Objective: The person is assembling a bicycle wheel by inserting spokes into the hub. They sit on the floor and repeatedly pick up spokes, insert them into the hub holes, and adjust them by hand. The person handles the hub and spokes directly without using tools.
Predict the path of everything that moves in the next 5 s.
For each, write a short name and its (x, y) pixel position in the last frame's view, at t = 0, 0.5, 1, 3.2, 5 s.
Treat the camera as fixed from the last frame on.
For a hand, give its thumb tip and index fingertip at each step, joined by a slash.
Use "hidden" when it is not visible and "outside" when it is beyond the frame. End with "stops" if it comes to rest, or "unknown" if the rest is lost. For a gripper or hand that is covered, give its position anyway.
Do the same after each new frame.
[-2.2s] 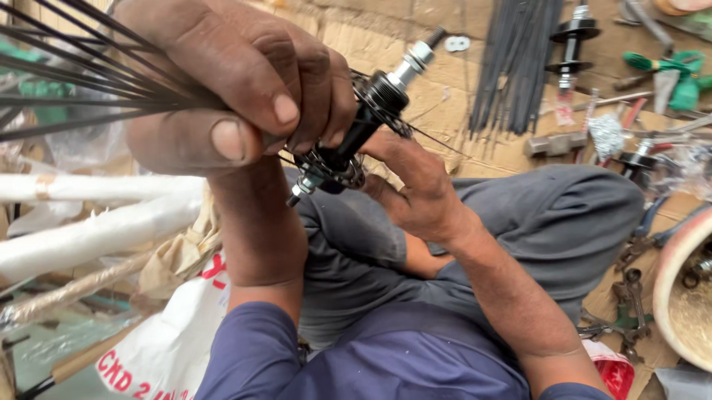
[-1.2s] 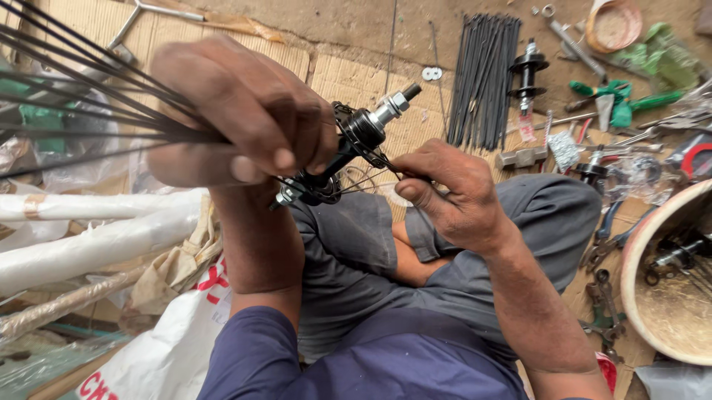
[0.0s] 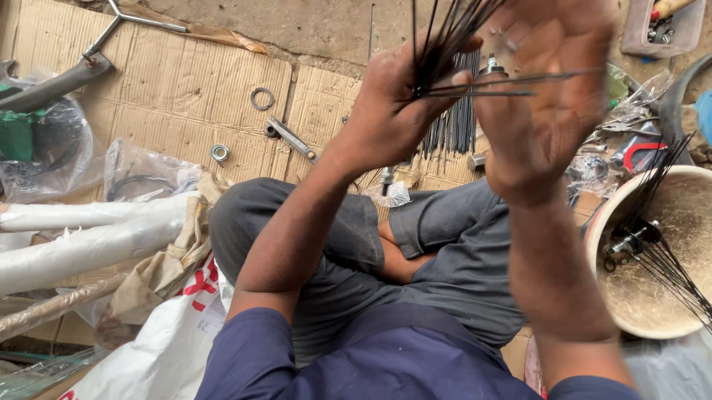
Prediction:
black hub laced with spokes: (409, 128) (429, 121) (448, 122) (699, 357) outside
left hand: (465, 84)/(465, 52) (422, 112)/(424, 51) (410, 118)/(417, 107) (510, 288)/(526, 274) (576, 219)/(602, 195)
right hand: (464, 93)/(550, 9) (591, 27)/(568, 32) outside/(691, 51) unknown

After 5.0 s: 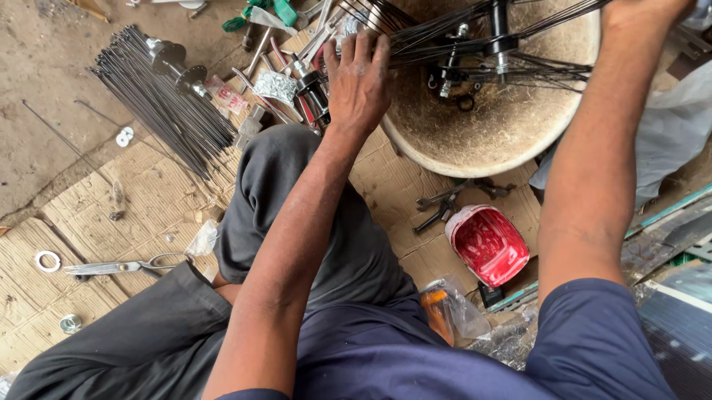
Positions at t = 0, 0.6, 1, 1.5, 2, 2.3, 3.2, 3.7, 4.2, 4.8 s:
black hub laced with spokes: (500, 24) (478, 34) (471, 17) stops
black bicycle hub: (178, 68) (178, 68) (178, 68) (178, 68) (178, 68) (178, 68) (178, 68) (178, 68) (178, 68) (188, 47)
left hand: (394, 72)/(383, 33) (377, 69)/(389, 35) (379, 77)/(386, 45) (373, 77)/(381, 26) (379, 72)/(384, 58) (375, 71)/(383, 61) (380, 70)/(385, 58) (377, 89)/(389, 61) (266, 166)/(239, 146) (29, 199)/(37, 203)

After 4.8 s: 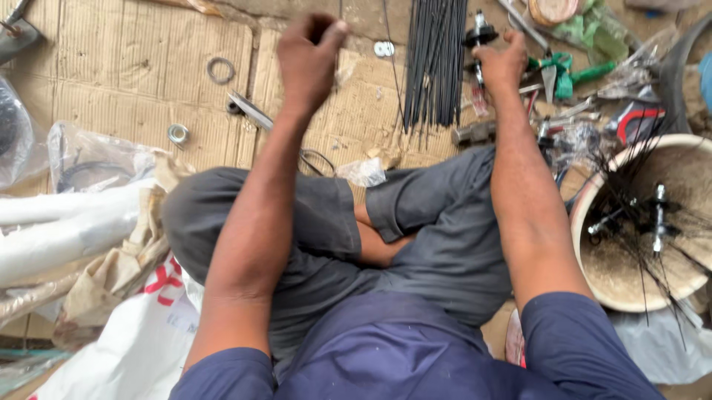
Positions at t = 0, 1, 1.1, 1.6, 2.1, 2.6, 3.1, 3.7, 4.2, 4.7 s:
black bicycle hub: (481, 50) outside outside (310, 19) (320, 26) (320, 29) (325, 30) (337, 44) (334, 69) (364, 43)
handful of black spokes: hidden hidden hidden hidden (471, 35) (490, 35) (408, 49) (392, 93) (473, 163) (507, 192)
single black spoke: (340, 13) outside hidden hidden hidden hidden hidden hidden hidden hidden
single black spoke: (392, 53) (392, 53) (394, 51) (406, 37) hidden hidden hidden hidden hidden hidden
left hand: (343, 27)/(335, 31) outside outside outside outside outside (320, 9)/outside (325, 9)/(326, 27) (339, 46)/(344, 41) (393, 46)/(387, 37)
right hand: (477, 47)/(509, 29) (346, 10)/outside outside (411, 51)/(413, 49) (454, 40)/(483, 25) (484, 26)/(484, 29) (391, 59)/(387, 58) (385, 99)/(389, 111) (429, 176)/(422, 178) (453, 189)/(444, 182)

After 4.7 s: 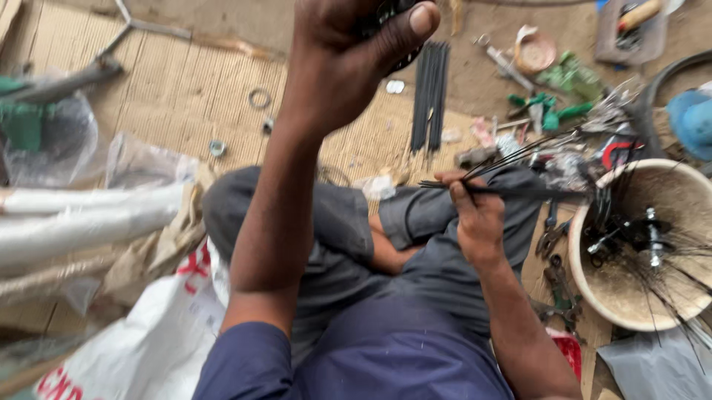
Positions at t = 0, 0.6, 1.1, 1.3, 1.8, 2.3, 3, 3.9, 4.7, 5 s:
black bicycle hub: (395, 28) (423, 80) (413, 79) (412, 81) (411, 82) (404, 77) (400, 83) (400, 74) (395, 72) (394, 71)
handful of black spokes: (506, 187) (565, 134) (546, 135) (542, 137) (535, 136) (550, 108) (491, 117) (450, 96) (503, 95) (526, 92)
left hand: (421, 24)/(413, 23) (448, 72)/(446, 69) (437, 65)/(434, 63) (437, 66)/(434, 62) (434, 71)/(430, 68) (428, 61)/(415, 54) (421, 72)/(417, 56) (420, 61)/(420, 46) (409, 52)/(416, 37) (403, 44)/(409, 30)
right hand: (458, 185)/(448, 180) (507, 115)/(500, 109) (481, 109)/(472, 101) (472, 108)/(468, 101) (461, 110)/(457, 99) (490, 83)/(477, 88) (432, 96)/(438, 88) (437, 91)/(438, 94) (450, 75)/(444, 75) (459, 79)/(449, 82)

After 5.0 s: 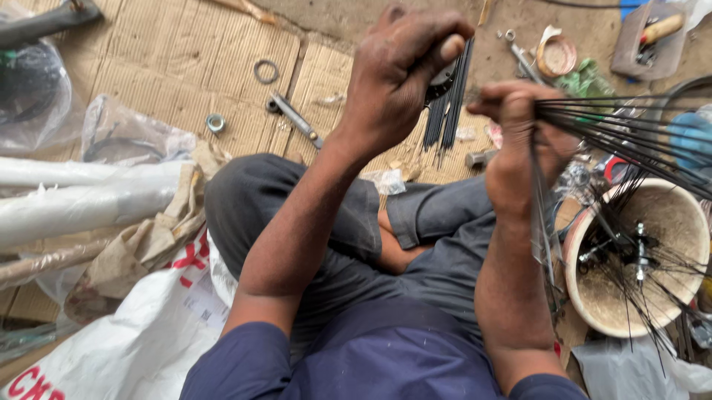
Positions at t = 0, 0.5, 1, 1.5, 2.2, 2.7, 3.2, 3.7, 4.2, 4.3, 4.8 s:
handful of black spokes: (584, 120) (518, 115) (569, 131) (561, 122) (592, 116) (580, 106) (582, 101) (591, 110) (523, 103) (586, 86) (582, 90)
left hand: (457, 44)/(465, 27) (456, 52)/(467, 33) (459, 39)/(465, 26) (460, 43)/(466, 30) (459, 39)/(466, 22) (458, 44)/(466, 30) (457, 44)/(466, 29) (454, 28)/(461, 15) (463, 35)/(468, 22) (453, 27)/(460, 16) (458, 33)/(466, 22)
right hand: (510, 93)/(493, 92) (469, 95)/(462, 92) (516, 102)/(495, 95) (499, 91)/(486, 91) (547, 94)/(525, 82) (528, 84)/(513, 83) (523, 83)/(512, 77) (539, 84)/(520, 77) (496, 76)/(485, 88) (537, 76)/(515, 78) (536, 82)/(509, 81)

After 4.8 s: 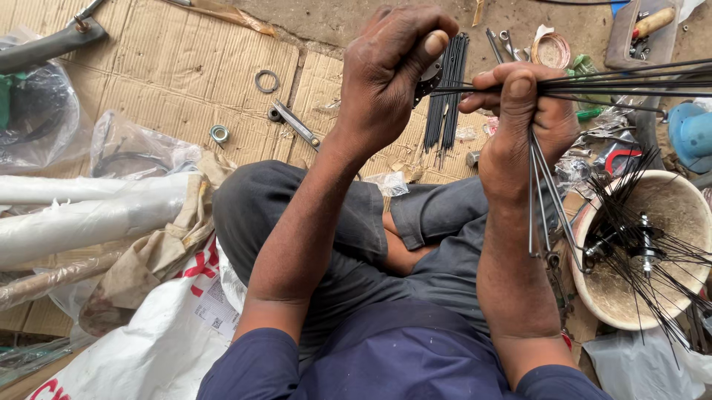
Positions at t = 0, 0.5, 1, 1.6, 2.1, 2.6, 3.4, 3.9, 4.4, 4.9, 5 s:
black bicycle hub: (426, 72) (425, 72) (425, 74) (421, 76) (425, 69) (426, 72) (426, 72) (409, 65) (439, 89) stops
handful of black spokes: (567, 86) (560, 85) (487, 98) (595, 79) (592, 71) (547, 63) (509, 75) (490, 163) (611, 127) (579, 88) (582, 88)
left hand: (443, 38)/(451, 26) (443, 39)/(451, 28) (440, 40)/(450, 27) (440, 46)/(443, 35) (452, 52)/(451, 33) (452, 51)/(453, 33) (453, 50)/(446, 32) (434, 34)/(427, 30) (459, 65)/(459, 53) (461, 60)/(464, 52) (460, 61)/(465, 51)
right hand: (522, 81)/(497, 80) (506, 85)/(485, 83) (445, 99)/(448, 90) (584, 78)/(548, 72) (571, 67)/(542, 53) (524, 31)/(510, 34) (459, 41)/(497, 65) (486, 187)/(485, 195) (590, 124)/(566, 105) (554, 87)/(541, 80) (559, 87)/(545, 81)

